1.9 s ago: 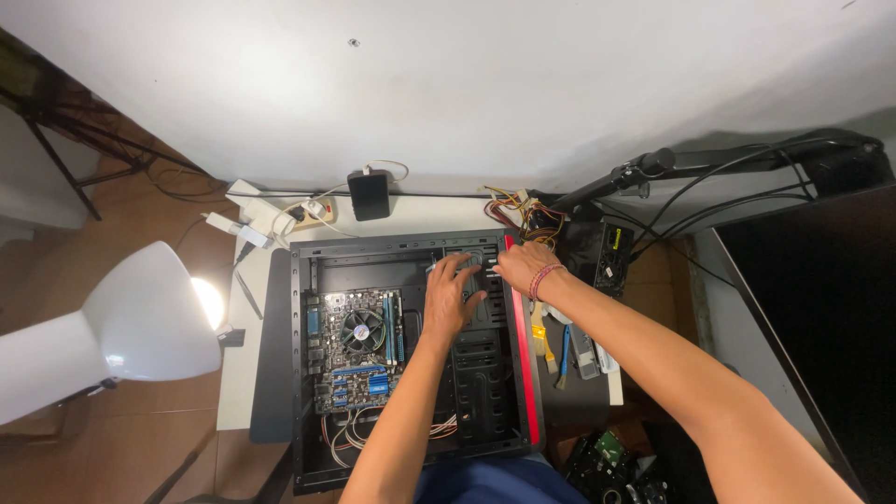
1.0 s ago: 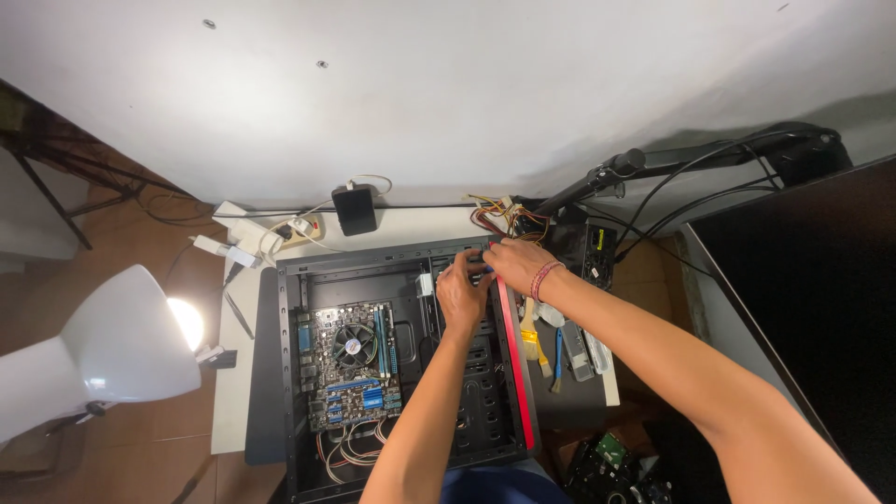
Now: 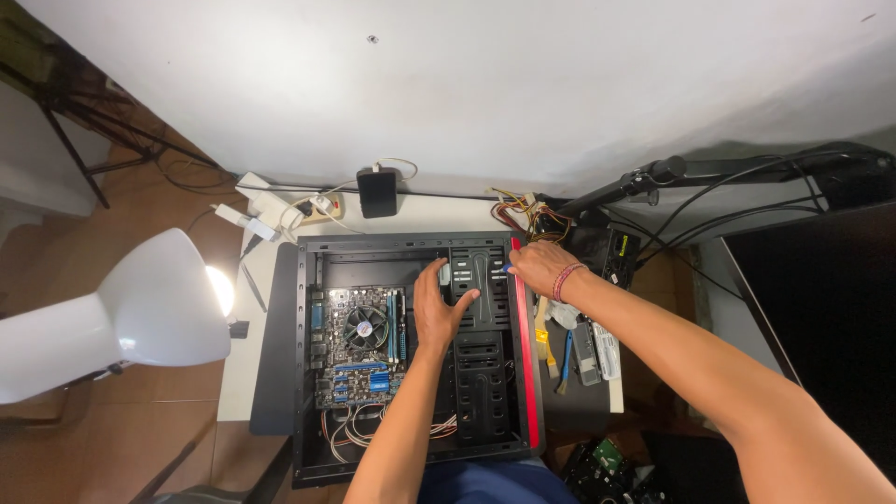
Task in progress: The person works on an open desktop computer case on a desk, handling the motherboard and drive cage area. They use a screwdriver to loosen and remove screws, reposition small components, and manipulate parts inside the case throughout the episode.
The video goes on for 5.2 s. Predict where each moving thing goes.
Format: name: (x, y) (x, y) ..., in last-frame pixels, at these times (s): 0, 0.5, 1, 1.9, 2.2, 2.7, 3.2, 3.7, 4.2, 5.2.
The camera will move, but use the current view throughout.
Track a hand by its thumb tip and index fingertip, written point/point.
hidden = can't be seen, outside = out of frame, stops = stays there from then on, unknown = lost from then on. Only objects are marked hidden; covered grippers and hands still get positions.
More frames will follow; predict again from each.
small blue-handled screwdriver: (507, 269) (506, 269) (508, 264) (525, 296) (515, 308) (518, 301) (517, 293) (518, 293) (524, 280) (517, 269)
left hand: (477, 294)/(442, 259) (480, 293)/(451, 253) (503, 295)/(489, 251) (513, 283)/(505, 260) (509, 296)/(509, 296) (493, 282)/(495, 280) (508, 282)/(504, 281) (504, 284)/(510, 291) (492, 284)/(490, 292) (492, 308)/(487, 276)
right hand: (511, 270)/(525, 267) (507, 271)/(516, 265) (512, 269)/(513, 258) (534, 305)/(525, 295) (524, 314)/(515, 308) (522, 293)/(515, 292) (522, 301)/(512, 288) (522, 299)/(514, 294) (529, 291)/(525, 277) (509, 272)/(511, 265)

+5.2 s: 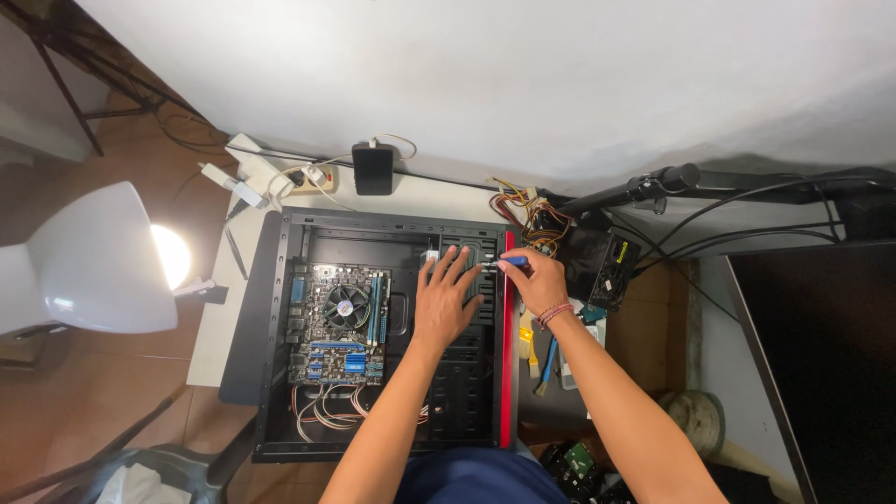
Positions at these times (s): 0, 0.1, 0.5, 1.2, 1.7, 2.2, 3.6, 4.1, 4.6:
small blue-handled screwdriver: (510, 262) (511, 261) (492, 263) (488, 266) (544, 269) (539, 271) (535, 285) (537, 291) hidden
left hand: (479, 298)/(478, 265) (480, 298)/(478, 265) (479, 299)/(476, 266) (476, 300)/(473, 268) (464, 279)/(428, 243) (466, 268)/(442, 245) (444, 270)/(449, 241) (446, 275)/(451, 243) (467, 275)/(450, 247)
right hand: (501, 264)/(505, 256) (501, 264)/(504, 256) (495, 270)/(503, 262) (491, 270)/(507, 266) (552, 271)/(541, 276) (533, 271)/(522, 281) (517, 288)/(530, 300) (518, 291)/(531, 305) (536, 342)/(524, 341)

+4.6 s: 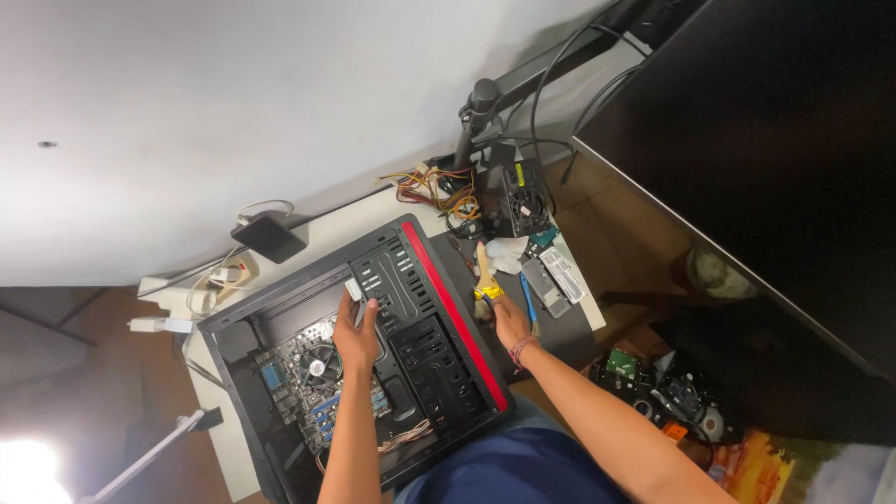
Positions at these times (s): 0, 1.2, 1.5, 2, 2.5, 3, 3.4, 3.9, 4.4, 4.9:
left hand: (373, 301)/(349, 284) (378, 309)/(353, 301) (379, 312)/(353, 303) (385, 331)/(372, 320) (382, 335)/(374, 324) (384, 336)/(376, 324) (380, 335)/(370, 323) (375, 338)/(364, 328) (381, 332)/(369, 323) (383, 334)/(370, 326)
right hand: (495, 300)/(487, 305) (551, 295)/(550, 294) (523, 298)/(530, 301) (509, 299)/(519, 298) (515, 306)/(521, 303) (516, 342)/(519, 341) (530, 318)/(531, 315) (536, 244)/(547, 231) (519, 246)/(543, 220) (534, 238)/(552, 222)

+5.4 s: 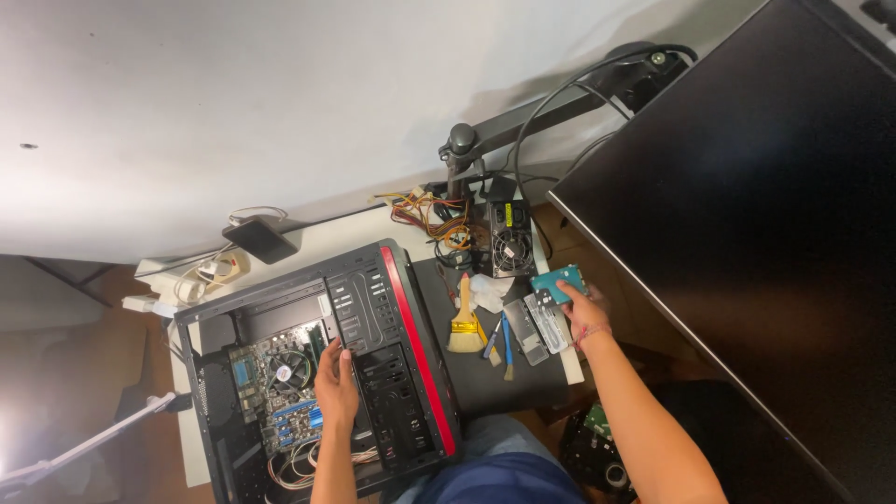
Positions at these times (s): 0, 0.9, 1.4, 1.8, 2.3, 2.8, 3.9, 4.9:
slim hard drive with teal circuit board: (559, 284) (391, 377) (311, 393) (309, 399) (308, 393) (339, 392) (321, 337) (306, 344)
left hand: (346, 352)/(339, 339) (340, 440)/(320, 428) (200, 492)/(182, 481) (205, 473)/(194, 462) (227, 457)/(210, 441) (276, 420)/(289, 388) (288, 346)/(297, 339) (279, 353)/(290, 350)
right hand: (558, 284)/(568, 281) (385, 391)/(377, 370) (284, 428)/(278, 410) (281, 433)/(273, 421) (285, 428)/(270, 417) (318, 420)/(310, 409) (538, 339)/(537, 330) (478, 339)/(490, 341)

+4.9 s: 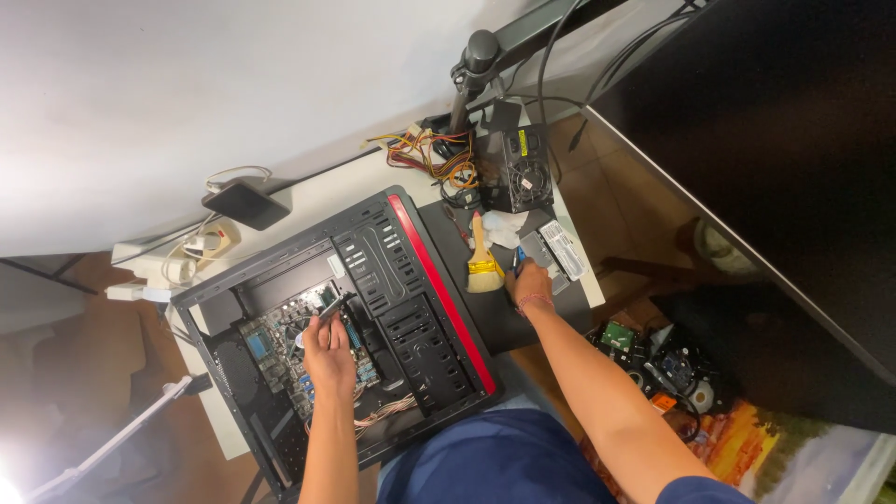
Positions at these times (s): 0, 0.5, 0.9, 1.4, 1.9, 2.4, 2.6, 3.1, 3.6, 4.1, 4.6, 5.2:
small blue-handled screwdriver: (515, 265) (549, 279) (549, 273) (552, 280) (562, 286) (567, 290) (566, 294) (575, 293) (579, 278) stops
right hand: (508, 272)/(520, 271) (544, 277)/(551, 281) (543, 272)/(548, 275) (545, 279)/(551, 279) (556, 284)/(562, 283) (561, 291)/(571, 287) (560, 295)/(570, 291) (570, 293)/(582, 288) (571, 282)/(584, 262) (572, 279)/(585, 261) (570, 283)/(588, 264) (571, 279)/(583, 257)

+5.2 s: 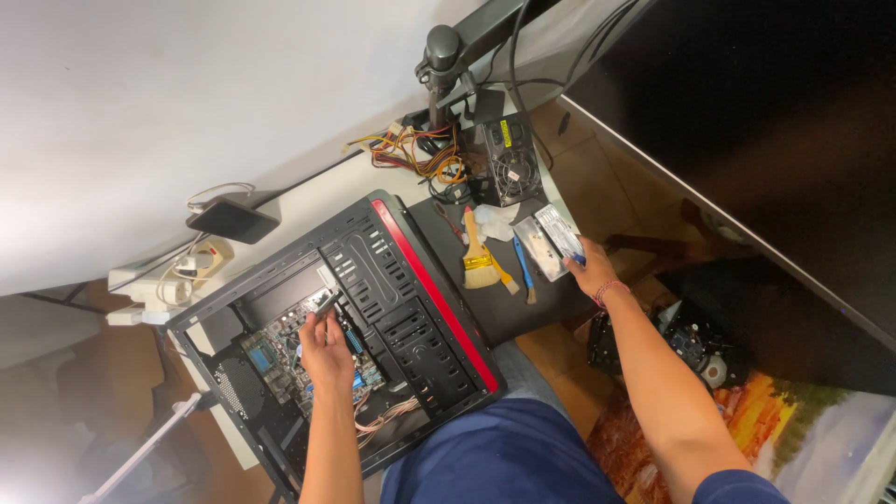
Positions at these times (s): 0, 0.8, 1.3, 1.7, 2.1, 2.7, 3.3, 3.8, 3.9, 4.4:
small blue-handled screwdriver: (575, 256) (576, 234) (569, 266) (568, 266) (557, 248) (558, 248) (539, 248) (490, 252) (477, 265) (402, 319)
slim hard drive with teal circuit board: (325, 307) (324, 306) (328, 305) (328, 307) (328, 309) (331, 307) (328, 308) (320, 315) (316, 318) (334, 325)
gray rectangular plastic case: (540, 248) (534, 220) stops
clear plastic pack with white label: (560, 232) (559, 213) stops
left hand: (308, 319)/(316, 313) (308, 318)/(315, 310) (310, 317)/(317, 310) (310, 321)/(317, 314) (309, 322)/(318, 314) (310, 321)/(318, 314) (308, 326)/(315, 317) (305, 334)/(298, 319) (303, 337)/(298, 321) (319, 340)/(321, 327)
right hand: (565, 259)/(576, 235) (568, 235)/(584, 217) (569, 264)/(572, 259) (568, 264)/(571, 260) (560, 256)/(550, 237) (556, 250)/(552, 232) (538, 245)/(531, 235) (485, 251)/(479, 249) (462, 267)/(457, 263) (387, 324)/(377, 310)

